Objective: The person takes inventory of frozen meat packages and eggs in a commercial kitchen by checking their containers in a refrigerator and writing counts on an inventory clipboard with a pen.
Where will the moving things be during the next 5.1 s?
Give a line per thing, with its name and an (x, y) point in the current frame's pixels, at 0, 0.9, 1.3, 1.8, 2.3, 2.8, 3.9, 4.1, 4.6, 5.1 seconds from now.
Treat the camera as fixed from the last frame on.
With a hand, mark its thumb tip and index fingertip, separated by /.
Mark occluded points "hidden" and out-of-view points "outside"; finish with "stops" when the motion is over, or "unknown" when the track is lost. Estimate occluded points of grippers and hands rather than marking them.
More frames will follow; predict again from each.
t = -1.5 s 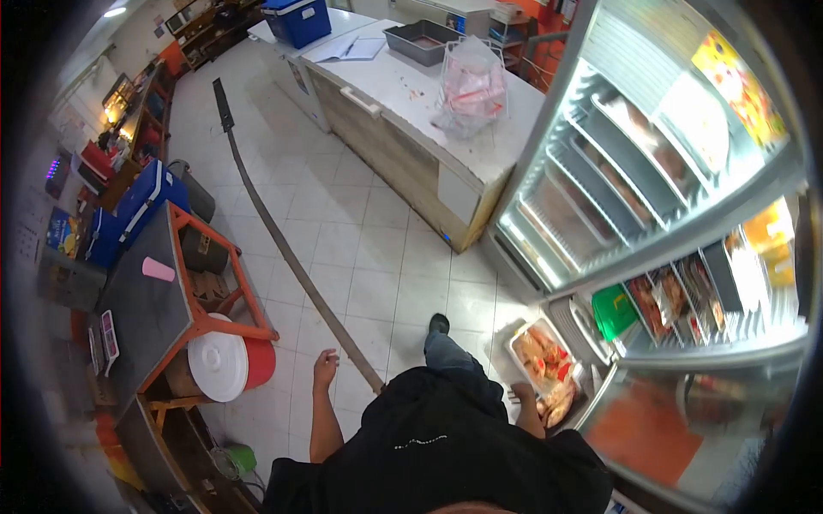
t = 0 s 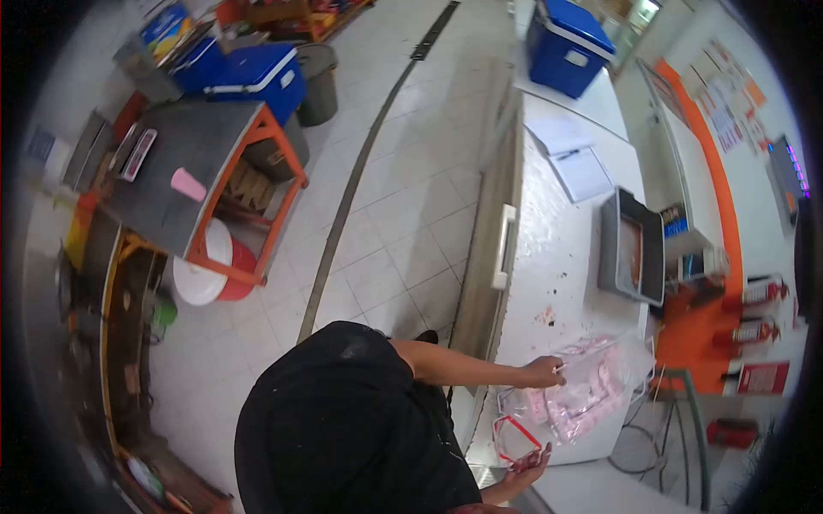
white wire basket with plastic bags: (576, 396) (325, 264) (251, 148) (206, 131) (206, 123) hidden hidden (178, 135) stops
gray plastic tub: (633, 247) (633, 247) (633, 247) (633, 247) (633, 247) (633, 247) (514, 290) (415, 322) (377, 318) (405, 313)
left hand: (561, 384)/(557, 372) (296, 278)/(294, 265) (223, 169)/(220, 170) (195, 139)/(196, 136) (213, 71)/(209, 70) (425, 70)/(430, 63) (565, 135)/(568, 139) (537, 154)/(538, 159) (431, 133)/(430, 134) (424, 132)/(424, 134)
right hand: (545, 455)/(547, 446) (351, 349)/(372, 328) (270, 155)/(278, 142) (251, 96)/(252, 95) (439, 193)/(443, 198) (602, 222)/(589, 243) (480, 258)/(478, 267) (391, 270)/(390, 279) (376, 297)/(377, 296) (396, 291)/(398, 289)

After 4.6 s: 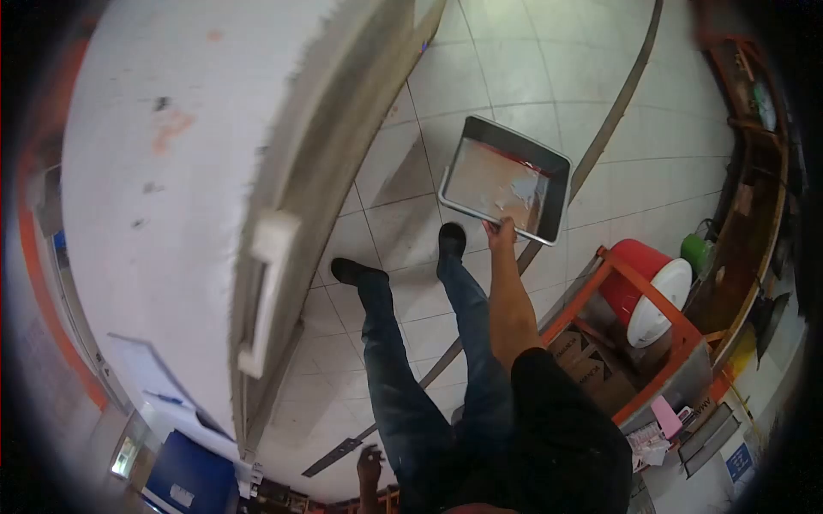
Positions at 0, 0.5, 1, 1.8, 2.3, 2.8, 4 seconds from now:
gray plastic tub: (505, 180) (456, 172) (446, 179) stops
stapled inventory papers: (154, 383) (154, 383) (154, 383) (154, 383) (136, 417) (127, 507) (193, 502)
blue pen: (165, 398) (165, 398) (165, 398) (168, 378) (112, 345) (114, 366) (192, 481)
dark mobile phone: hidden hidden hidden hidden (150, 480) hidden (270, 496)
left hand: (376, 452)/(375, 447) (384, 449)/(383, 443) (240, 458)/(241, 445) (192, 443)/(196, 435) (139, 481)/(138, 471) unknown
right hand: (504, 216)/(500, 216) (468, 215)/(462, 215) (367, 338)/(362, 322) (170, 417)/(166, 408) (111, 411)/(118, 411) (125, 450)/(130, 453) (174, 493)/(170, 489)

